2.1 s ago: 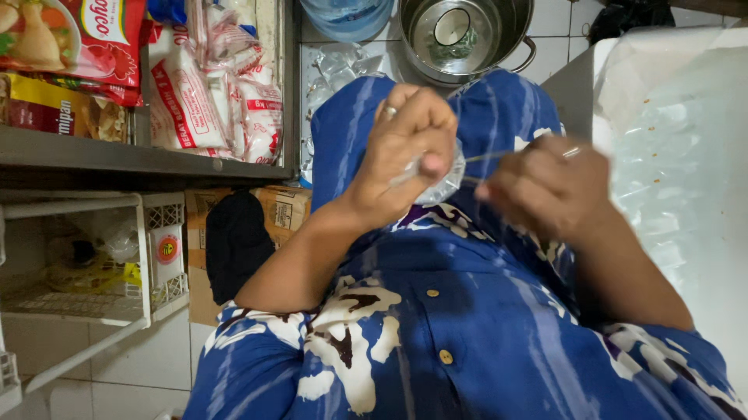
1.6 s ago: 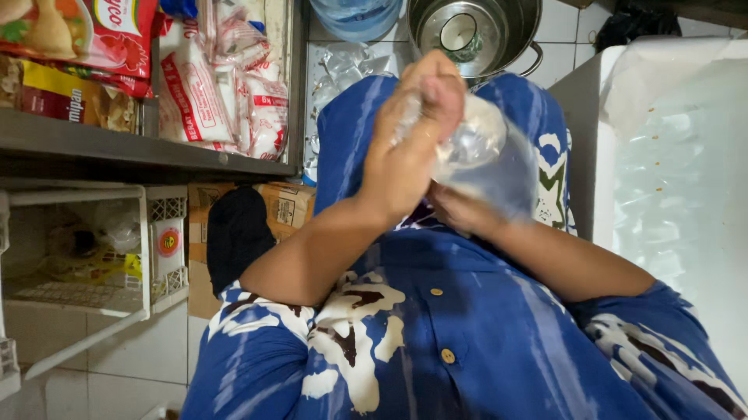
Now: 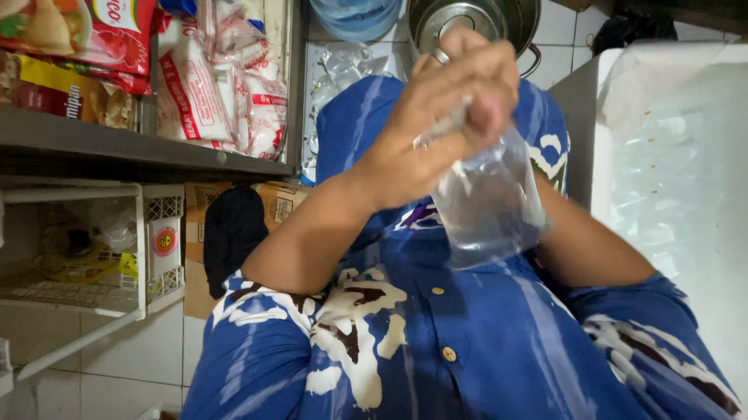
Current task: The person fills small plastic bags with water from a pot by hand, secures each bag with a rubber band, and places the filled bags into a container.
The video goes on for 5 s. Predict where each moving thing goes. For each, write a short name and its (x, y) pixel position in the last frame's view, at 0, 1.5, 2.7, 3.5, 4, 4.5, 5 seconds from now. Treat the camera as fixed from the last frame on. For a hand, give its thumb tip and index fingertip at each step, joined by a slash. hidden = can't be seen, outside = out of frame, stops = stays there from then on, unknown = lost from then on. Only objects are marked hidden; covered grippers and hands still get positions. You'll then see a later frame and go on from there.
water-filled clear plastic bag: (485, 192) (442, 177) (460, 164) (458, 168) (468, 172) (468, 171) (461, 172)
yellow rubber band: hidden (472, 165) (484, 153) (473, 159) (474, 157) (485, 162) (482, 174)
left hand: (500, 139)/(494, 155) (456, 144)/(459, 182) (470, 165)/(458, 161) (467, 169)/(458, 165) (471, 167)/(486, 147) (474, 164)/(478, 164) (476, 182)/(482, 169)
right hand: (481, 84)/(476, 92) (483, 172)/(474, 171) (488, 164)/(479, 141) (478, 157)/(487, 156) (483, 168)/(507, 159) (516, 173)/(506, 141) (486, 173)/(562, 112)

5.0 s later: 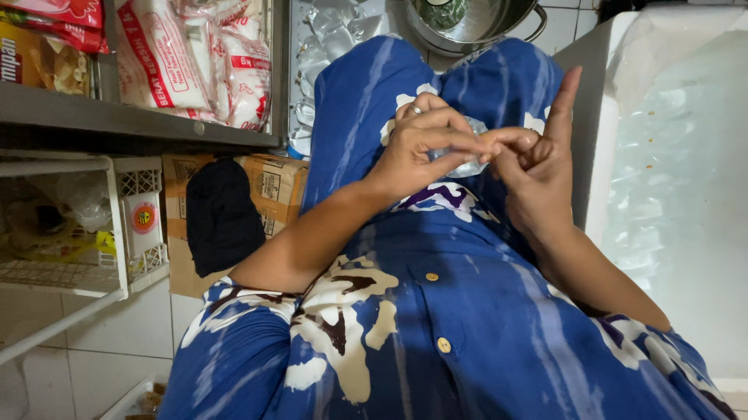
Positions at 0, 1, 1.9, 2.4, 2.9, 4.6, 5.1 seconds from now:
water-filled clear plastic bag: (465, 149) (473, 148) (467, 150) (470, 150) (476, 144) hidden (301, 122)
left hand: (481, 160)/(489, 147) (480, 149)/(484, 151) (488, 158)/(488, 91) (477, 206)/(488, 109) (473, 204)/(484, 105) unknown
right hand: (492, 151)/(577, 84) (517, 158)/(518, 115) (491, 157)/(579, 87) (493, 154)/(589, 91) (508, 148)/(573, 93) (560, 33)/(564, 38) (563, 45)/(563, 47)

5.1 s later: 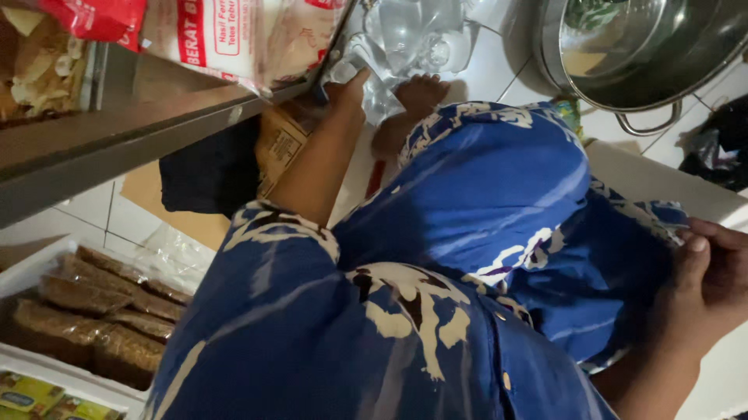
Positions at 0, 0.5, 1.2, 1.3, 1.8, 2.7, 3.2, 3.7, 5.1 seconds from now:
water-filled clear plastic bag: (351, 64) (353, 60) (365, 36) (367, 32) hidden hidden hidden hidden hidden
clear plastic bag: hidden hidden hidden hidden hidden hidden hidden (688, 240) outside
left hand: (372, 70)/(336, 84) (382, 63)/(343, 74) (395, 42)/(338, 33) (394, 43)/(337, 34) (527, 63)/(546, 14) (477, 166)/(482, 136) (493, 169)/(498, 139) (494, 170)/(502, 140) outside
right hand: (704, 242)/(699, 235) (700, 240)/(696, 234) (698, 259)/(694, 251) (697, 257)/(692, 249) outside (534, 172)/(534, 175) (726, 279)/(719, 279) (698, 252)/(700, 251) outside

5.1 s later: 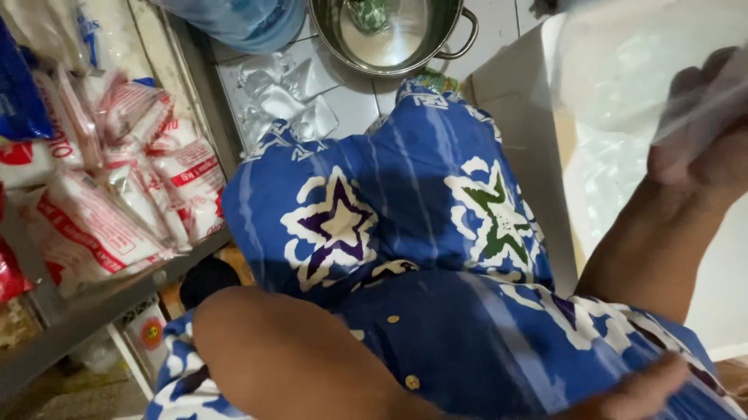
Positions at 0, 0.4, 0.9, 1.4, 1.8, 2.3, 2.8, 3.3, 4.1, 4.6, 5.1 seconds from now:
clear plastic bag: (654, 105) (623, 197) (444, 223) (379, 259) (362, 255) (370, 248) (401, 226) (394, 210) outside outside outside
green and white enamel mug: (368, 12) (368, 12) (368, 12) (368, 12) (368, 12) (368, 12) (368, 12) (368, 12) (368, 12) outside outside
left hand: (659, 411)/(684, 361) outside (405, 220)/(406, 224) (353, 238)/(352, 236) (336, 239)/(339, 247) (334, 242)/(332, 234) (416, 237)/(411, 231) (392, 212)/(374, 197) (283, 0)/outside outside outside
right hand: (732, 91)/(740, 128) (696, 153)/(694, 169) (514, 215)/(507, 153) (464, 208)/(466, 205) (431, 305)/(440, 191) (430, 213)/(438, 207) (403, 243)/(418, 234) (410, 201)/(425, 200) outside outside outside

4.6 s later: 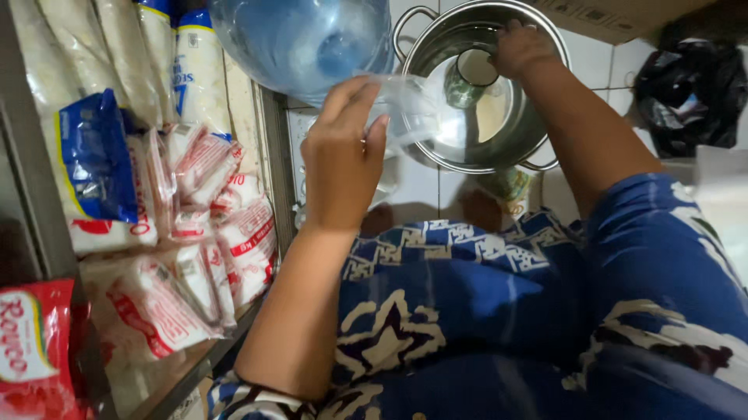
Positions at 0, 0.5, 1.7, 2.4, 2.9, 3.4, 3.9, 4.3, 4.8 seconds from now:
clear plastic bag: (415, 113) (407, 112) (411, 110) (441, 123) (460, 113) (501, 113) (513, 114) (507, 99) (503, 97)
green and white enamel mug: (470, 76) (470, 80) (472, 82) (482, 92) (527, 65) (571, 22) (566, 38) (590, 34) (578, 46)
left hand: (378, 124)/(382, 95) (379, 128)/(385, 95) (373, 129)/(386, 88) (404, 141)/(418, 100) (420, 118)/(447, 88) (481, 131)/(480, 96) (480, 129)/(507, 100) (477, 122)/(490, 90) (492, 121)/(484, 83)
right hand: (483, 65)/(497, 43) (481, 75)/(488, 46) (478, 100)/(487, 88) (489, 92)/(513, 107) (556, 90)/(564, 101) (560, 79)/(599, 62) (541, 111)/(588, 104) (620, 62)/(606, 78) (615, 76)/(639, 101)

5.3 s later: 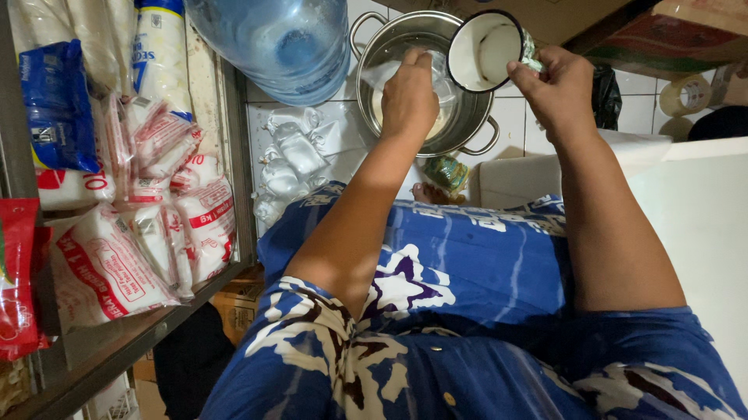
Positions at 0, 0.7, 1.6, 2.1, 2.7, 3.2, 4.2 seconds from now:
left hand: (424, 98)/(431, 67) (424, 101)/(440, 71) (428, 101)/(445, 74) (427, 101)/(448, 72) (434, 103)/(446, 62) (436, 101)/(447, 61) (436, 99)/(443, 69)
right hand: (515, 70)/(552, 88) (516, 73)/(558, 89) (514, 77)/(543, 90) (510, 78)/(538, 89) (505, 79)/(528, 74) (500, 79)/(526, 71) (487, 86)/(516, 76)

